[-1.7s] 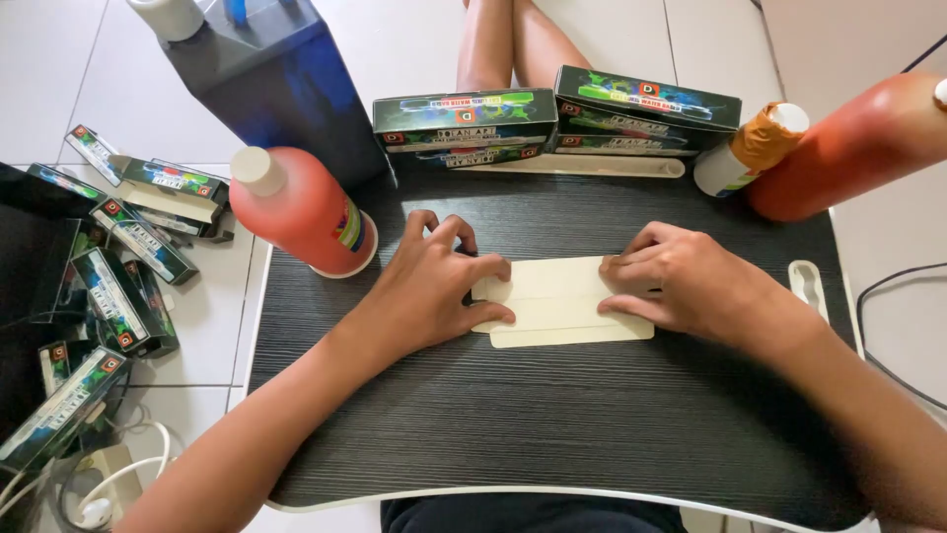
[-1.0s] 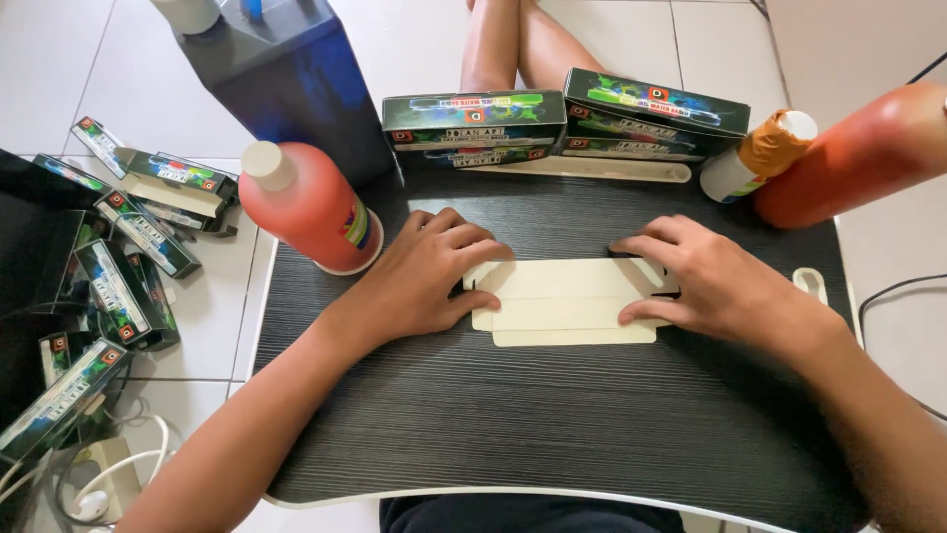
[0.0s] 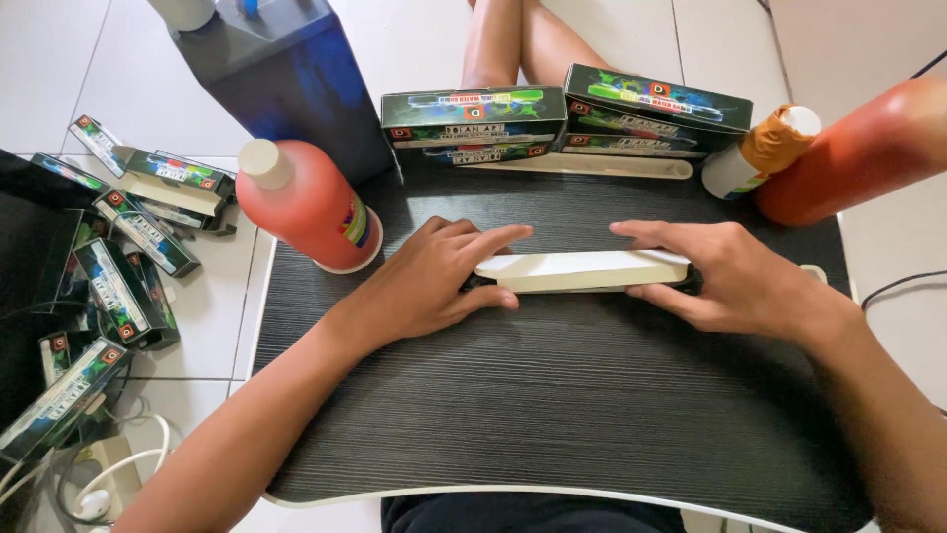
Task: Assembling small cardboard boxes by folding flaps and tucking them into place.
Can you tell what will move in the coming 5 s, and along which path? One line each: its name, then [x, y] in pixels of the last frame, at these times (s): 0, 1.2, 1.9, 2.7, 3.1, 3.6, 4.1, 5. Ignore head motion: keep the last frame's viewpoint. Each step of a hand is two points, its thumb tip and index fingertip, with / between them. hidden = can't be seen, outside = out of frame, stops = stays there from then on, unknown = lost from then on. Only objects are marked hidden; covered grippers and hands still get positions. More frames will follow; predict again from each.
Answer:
flat cardboard box blank, printed dark green with cream inside: [580, 272] [586, 289] [574, 318] [569, 329] [575, 330] [574, 330] [576, 333] [576, 338]
left hand: [515, 304]/[524, 227] [480, 297]/[520, 243] [452, 301]/[506, 294] [507, 307]/[534, 261] [510, 296]/[533, 278] [528, 321]/[517, 313] [529, 319]/[541, 305] [527, 317]/[530, 312]
right hand: [646, 293]/[613, 226] [666, 308]/[630, 260] [685, 328]/[638, 293] [606, 349]/[600, 273] [618, 301]/[621, 289] [593, 326]/[615, 309] [589, 325]/[572, 267] [582, 323]/[574, 294]

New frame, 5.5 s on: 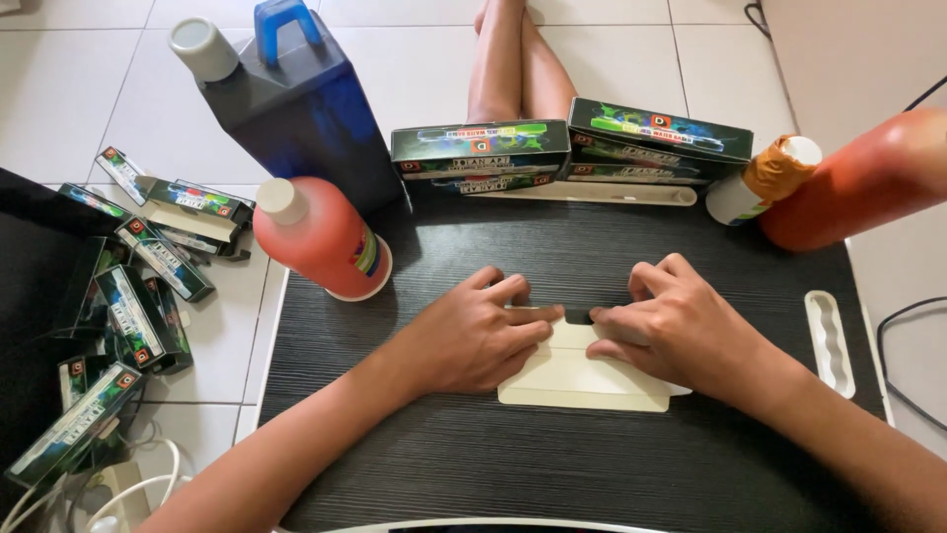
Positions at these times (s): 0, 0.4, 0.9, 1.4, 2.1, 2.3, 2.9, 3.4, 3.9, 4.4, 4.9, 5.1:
flat cardboard box blank, printed dark green with cream inside: [584, 361] [584, 358] [586, 355] [594, 355] [588, 379] [588, 385] [585, 384] [590, 387] [588, 387] [578, 385] [578, 375] [578, 341]
left hand: [532, 341]/[533, 336] [523, 353]/[556, 299] [497, 334]/[531, 281] [510, 312]/[532, 275] [505, 330]/[526, 321] [497, 348]/[525, 328] [520, 324]/[534, 320] [518, 334]/[530, 326] [506, 334]/[512, 328] [473, 338]/[497, 320] [496, 368]/[522, 289] [492, 328]/[520, 271]
right hand: [593, 345]/[599, 324] [604, 364]/[604, 295] [640, 360]/[657, 318] [634, 330]/[663, 310] [596, 354]/[589, 352] [584, 357]/[583, 344] [574, 345]/[567, 339] [628, 355]/[611, 345] [660, 363]/[662, 341] [695, 352]/[709, 338] [649, 372]/[629, 294] [670, 337]/[637, 284]

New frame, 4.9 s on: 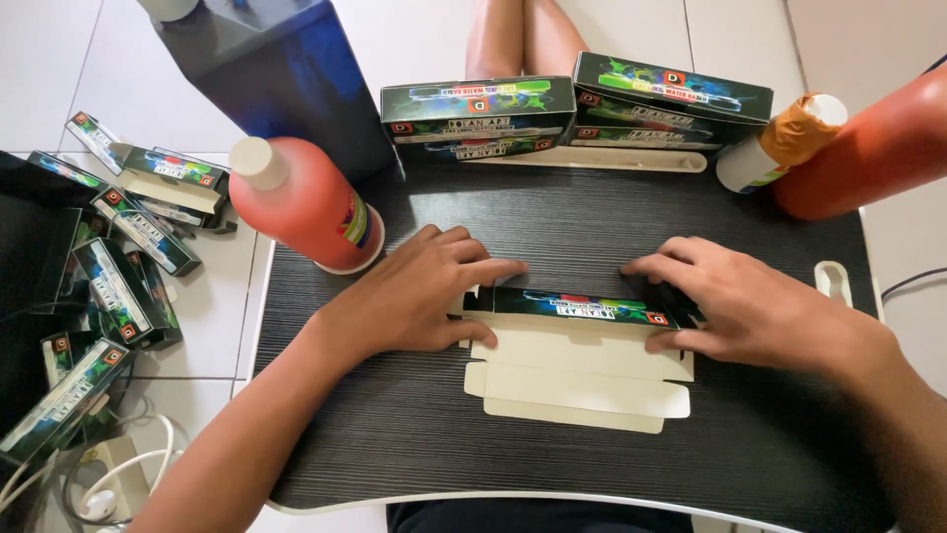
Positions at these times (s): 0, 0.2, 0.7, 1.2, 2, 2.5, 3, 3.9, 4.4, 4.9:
flat cardboard box blank, printed dark green with cream inside: [579, 355] [579, 320] [579, 314] [586, 324] [589, 323] [591, 324] [592, 323] [593, 318] [583, 305] [584, 328]
left hand: [494, 348]/[521, 266] [489, 307]/[519, 247] [503, 343]/[508, 288] [525, 325]/[542, 291] [527, 324]/[519, 294] [519, 324]/[494, 296] [509, 324]/[490, 292] [508, 317]/[538, 255] [499, 307]/[535, 273] [494, 365]/[519, 313]
right hand: [652, 351]/[632, 271] [674, 315]/[641, 261] [646, 365]/[641, 289] [584, 325]/[567, 282] [588, 319]/[576, 307] [642, 331]/[634, 321] [677, 319]/[672, 310] [661, 324]/[620, 262] [656, 299]/[639, 266] [664, 373]/[645, 322]

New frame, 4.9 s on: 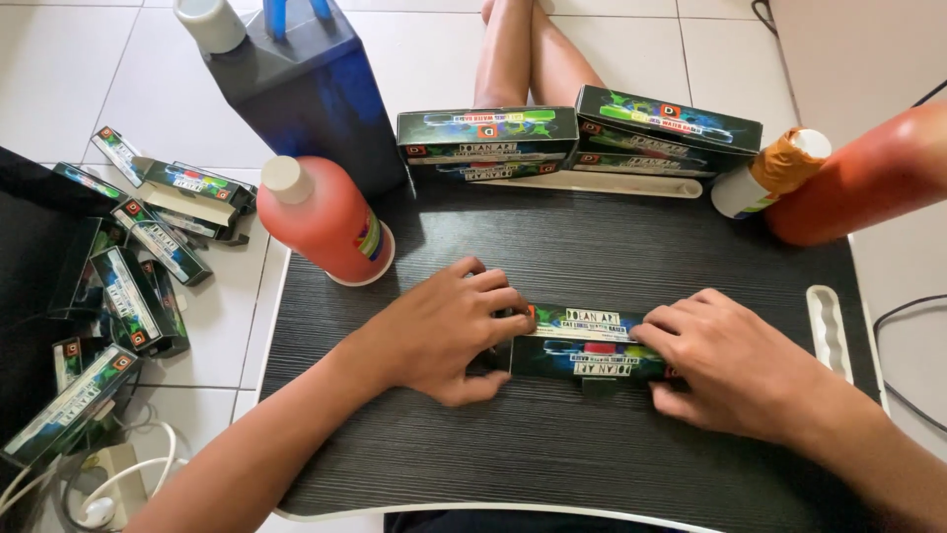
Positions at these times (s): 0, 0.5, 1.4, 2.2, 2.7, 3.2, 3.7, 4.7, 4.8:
flat cardboard box blank, printed dark green with cream inside: [586, 342] [588, 361] [591, 364] [589, 365] [594, 374] [581, 369] [578, 364] [580, 380] [580, 380]
left hand: [500, 376]/[524, 325] [529, 352]/[518, 338] [534, 333]/[560, 306] [502, 322]/[516, 313] [549, 330]/[531, 322] [523, 330]/[541, 306] [533, 341]/[557, 313] [534, 384]/[568, 340] [536, 387]/[574, 337]
right hand: [663, 388]/[645, 338] [668, 447]/[637, 368] [593, 336]/[587, 318] [634, 335]/[622, 316] [576, 336]/[582, 331] [621, 345]/[606, 304] [614, 348]/[599, 323] [594, 379]/[577, 331] [596, 384]/[576, 336]

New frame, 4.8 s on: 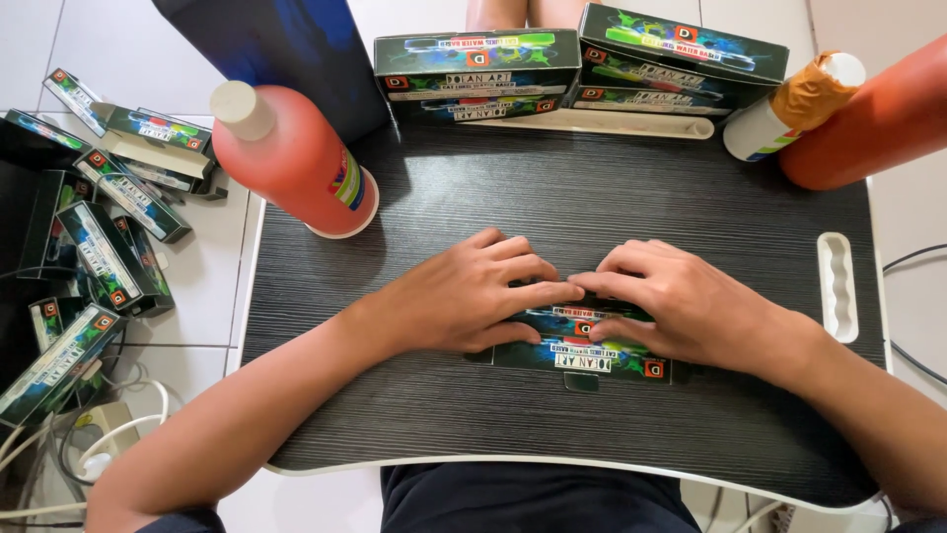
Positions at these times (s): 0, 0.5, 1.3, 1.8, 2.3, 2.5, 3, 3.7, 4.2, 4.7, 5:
flat cardboard box blank, printed dark green with cream inside: [582, 335] [582, 328] [583, 325] [581, 324] [576, 288] [574, 284] [569, 276] [578, 284] [582, 282] [576, 291] [573, 291]
left hand: [534, 342]/[575, 289] [535, 335]/[544, 308] [507, 331]/[499, 317] [496, 316]/[507, 287] [503, 258]/[530, 236] [504, 251]/[530, 213] [498, 331]/[491, 324] [538, 341]/[556, 289] [536, 327]/[579, 280] [531, 325]/[575, 278] [535, 330]/[539, 281]
right hand: [598, 338]/[577, 289] [581, 329]/[572, 308] [662, 312]/[676, 319] [657, 333]/[672, 299] [630, 258]/[633, 186] [612, 302]/[597, 268] [626, 294]/[629, 286] [603, 292]/[635, 187] [629, 256]/[638, 225] [608, 285]/[592, 213] [597, 287]/[577, 262]

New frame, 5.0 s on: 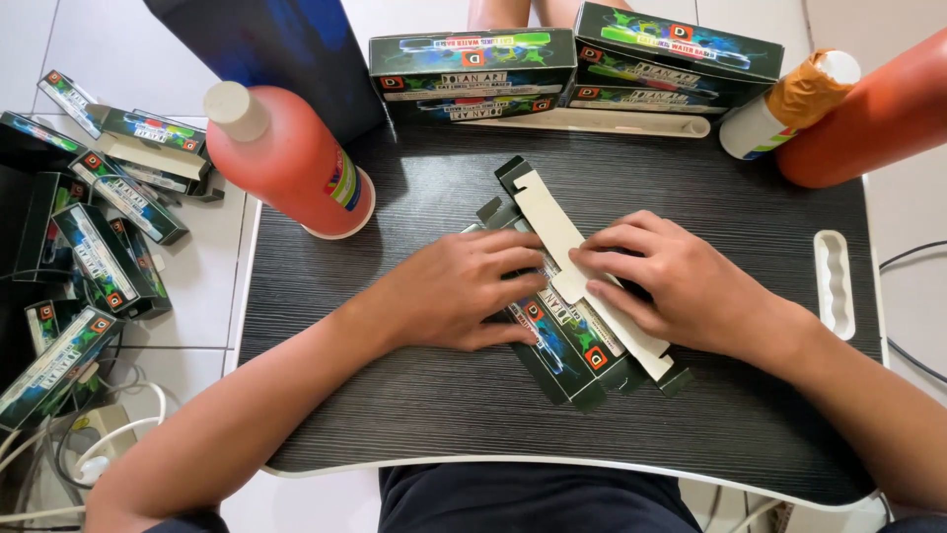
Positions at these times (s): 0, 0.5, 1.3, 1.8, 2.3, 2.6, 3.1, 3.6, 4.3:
left hand: [533, 331]/[538, 282] [539, 336]/[575, 235] [537, 345]/[552, 209] [538, 338]/[552, 200] [539, 343]/[558, 220] [522, 284]/[545, 203] [517, 269]/[533, 184] [509, 296]/[531, 240] [535, 348]/[544, 271]
right hand: [596, 288]/[576, 263] [587, 284]/[578, 244] [599, 302]/[613, 285] [618, 341]/[653, 338] [608, 346]/[642, 314] [625, 304]/[611, 250] [618, 284]/[614, 225] [659, 293]/[618, 242] [580, 301]/[573, 252]

